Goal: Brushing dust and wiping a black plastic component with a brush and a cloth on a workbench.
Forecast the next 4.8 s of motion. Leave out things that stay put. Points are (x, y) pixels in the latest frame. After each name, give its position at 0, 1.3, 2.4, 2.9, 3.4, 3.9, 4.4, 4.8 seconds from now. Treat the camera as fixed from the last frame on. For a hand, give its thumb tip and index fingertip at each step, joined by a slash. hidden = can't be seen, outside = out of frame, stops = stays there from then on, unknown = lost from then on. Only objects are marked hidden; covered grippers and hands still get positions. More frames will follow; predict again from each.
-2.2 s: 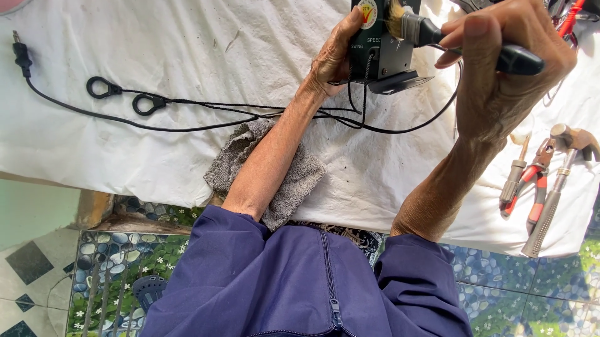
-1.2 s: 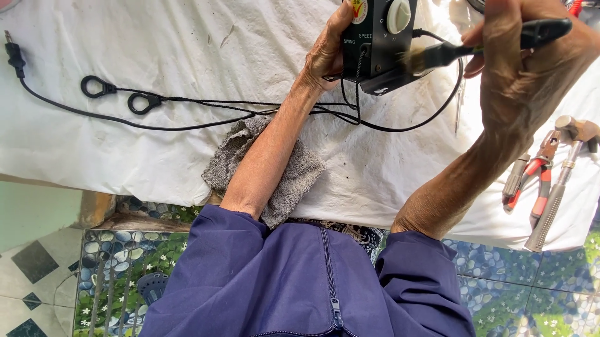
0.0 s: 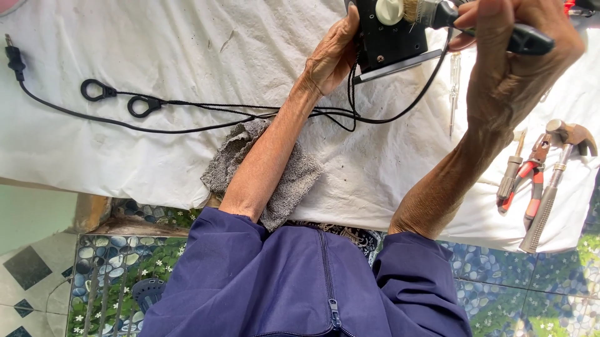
black fan base with white knob: (390, 21) (374, 44) (373, 41) (368, 42) (363, 39) (361, 38) (360, 33) (359, 31)
black-handled paintbrush: (471, 22) (511, 23) (537, 30) (499, 46) (473, 56) (486, 62) (489, 49) (486, 43)
left hand: (351, 15)/(381, 15) (357, 36)/(368, 34) (352, 29)/(367, 27) (347, 26)/(368, 24) (337, 19)/(358, 10) (334, 20)/(358, 8) (332, 13)/(353, 6) (330, 12)/(354, 7)
right hand: (489, 5)/(471, 3) (569, 9)/(537, 14) outside (549, 18)/(520, 27) (482, 16)/(469, 30) (527, 20)/(519, 36) (524, 1)/(513, 17) (527, 2)/(505, 13)

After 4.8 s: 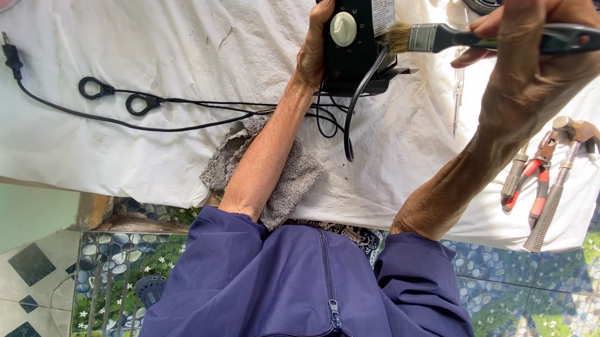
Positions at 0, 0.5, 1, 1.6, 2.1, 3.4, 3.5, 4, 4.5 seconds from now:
black fan base with white knob: (356, 28) (353, 25) (355, 19) (392, 35) (392, 39) stops
black-handled paintbrush: (483, 38) (499, 44) (527, 45) (573, 63) (573, 45) (593, 59) (579, 52) (566, 51) (585, 46)
left hand: (326, 9)/(351, 4) (332, 11)/(349, 6) (337, 20)/(345, 5) (380, 63)/outside (385, 77)/(384, 11) stops
right hand: outside/(503, 7) (540, 11)/(519, 22) (554, 16)/(528, 30) outside outside/(599, 35) outside outside outside/(588, 42) outside

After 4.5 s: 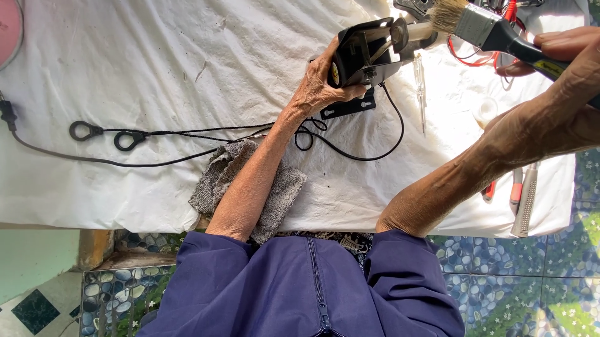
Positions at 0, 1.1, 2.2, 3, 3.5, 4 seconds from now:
black-handled paintbrush: (520, 49) (500, 76) (491, 62) (512, 56) (526, 46) (498, 35)
right hand: (587, 59)/(543, 39) (567, 48)/(515, 65) (561, 49)/(516, 53) (580, 52)/(531, 45) (546, 115)/(507, 65) (558, 24)/(518, 28)

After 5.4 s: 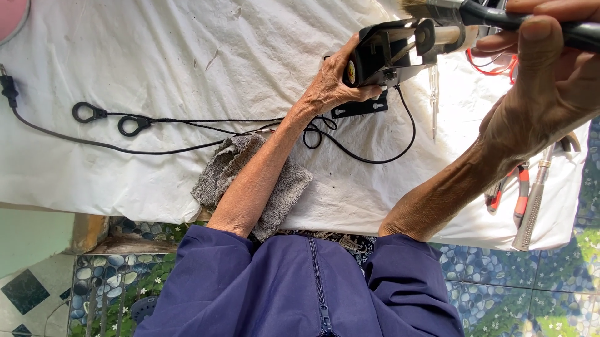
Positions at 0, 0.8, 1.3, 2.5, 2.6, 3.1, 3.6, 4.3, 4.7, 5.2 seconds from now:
black fan base with white knob: (382, 60) (384, 61) (384, 59) (381, 58) (382, 58) (381, 55) (374, 46) (362, 45) (366, 52) (364, 54)
black-handled paintbrush: (497, 19) (466, 51) (465, 36) (513, 52) (514, 63) (527, 54) (517, 23) (504, 21) (439, 24) (474, 29)
left hand: (377, 96)/(368, 34) (380, 95)/(370, 34) (381, 95)/(371, 35) (376, 97)/(368, 33) (375, 101)/(371, 34) (378, 102)/(372, 43) (368, 74)/(359, 28) (326, 50)/(351, 52) (327, 51)/(356, 49) (326, 56)/(352, 48)
right hand: (537, 26)/(541, 12) (484, 42)/(488, 29) (469, 19)/(475, 17) (552, 46)/(541, 35) (560, 49)/(554, 36) (593, 51)/(569, 39) (561, 30)/(549, 4) (481, 2)/outside (424, 19)/(435, 12) (455, 32)/(461, 17)

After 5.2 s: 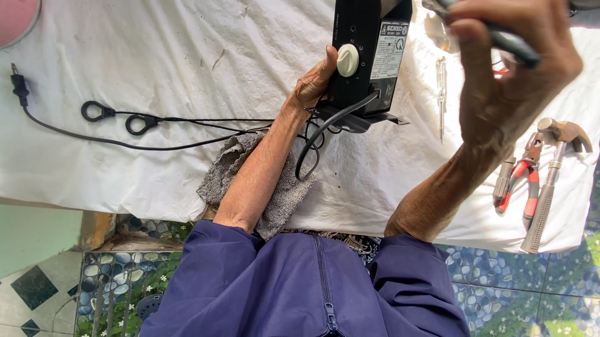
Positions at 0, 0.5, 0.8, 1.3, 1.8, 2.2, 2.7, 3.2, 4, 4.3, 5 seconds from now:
black fan base with white knob: (367, 52) (369, 57) (364, 58) (378, 42) (376, 39) (379, 48) (391, 52) (390, 53) (396, 47) stops
black-handled paintbrush: (478, 26) (476, 35) (473, 43) (527, 39) (547, 45) (566, 44) (594, 28) (562, 23) (493, 51) (463, 74) (459, 80)
left hand: (329, 54)/(356, 47) (333, 56)/(358, 59) (337, 62)/(356, 48) (384, 72)/(356, 12) (367, 83)/(355, 19) (370, 88)/(367, 29) (381, 99)/(383, 38) (386, 96)/(375, 26) (391, 93)/(378, 24) (388, 94)/(379, 28) (391, 93)/(382, 26)
right hand: (459, 29)/(466, 14) (477, 39)/(486, 16) (512, 41)/(509, 21) (562, 32)/(548, 18) (553, 27)/(555, 20) (536, 28)/(539, 23) (530, 19)/(527, 16) (524, 17)/(532, 12) (468, 34)/(472, 28) (441, 79)/(441, 73) (430, 91)/(432, 81)

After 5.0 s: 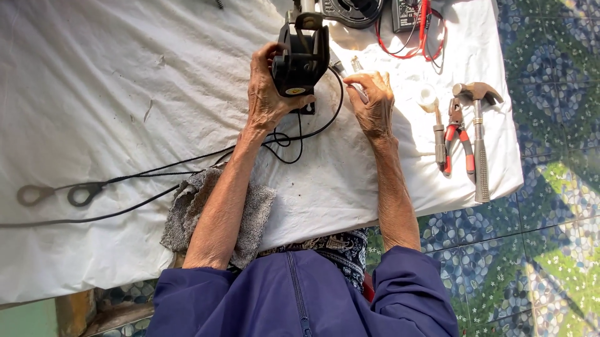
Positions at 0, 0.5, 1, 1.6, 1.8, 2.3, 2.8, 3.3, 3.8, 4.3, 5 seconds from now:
black fan base with white knob: (300, 64) (300, 62) (302, 63) (302, 64) (300, 67) (304, 68) (301, 69) (290, 64) (255, 55) (260, 49) (259, 46)
black-handled paintbrush: (349, 81) (337, 80) (337, 80) (337, 80) (337, 80) (337, 80) (342, 89) (387, 49) (294, 38) (300, 44) (306, 45)
left hand: (314, 102)/(283, 49) (316, 102)/(285, 48) (319, 102)/(282, 50) (316, 99)/(282, 50) (316, 99)/(279, 50) (319, 101)/(280, 51) (315, 103)/(279, 53) (311, 98)/(270, 49) (289, 85)/(260, 50) (284, 87)/(268, 56) (279, 82)/(270, 55)
right hand: (348, 91)/(346, 83) (346, 73)/(347, 63) (322, 67)/(324, 56) (297, 63)/(312, 48) (300, 59)/(311, 46) (347, 52)/(351, 37) (348, 94)/(357, 90) (426, 42)/(430, 35) (353, 11)/outside (351, 17)/(360, 7) (359, 15)/(363, 8)

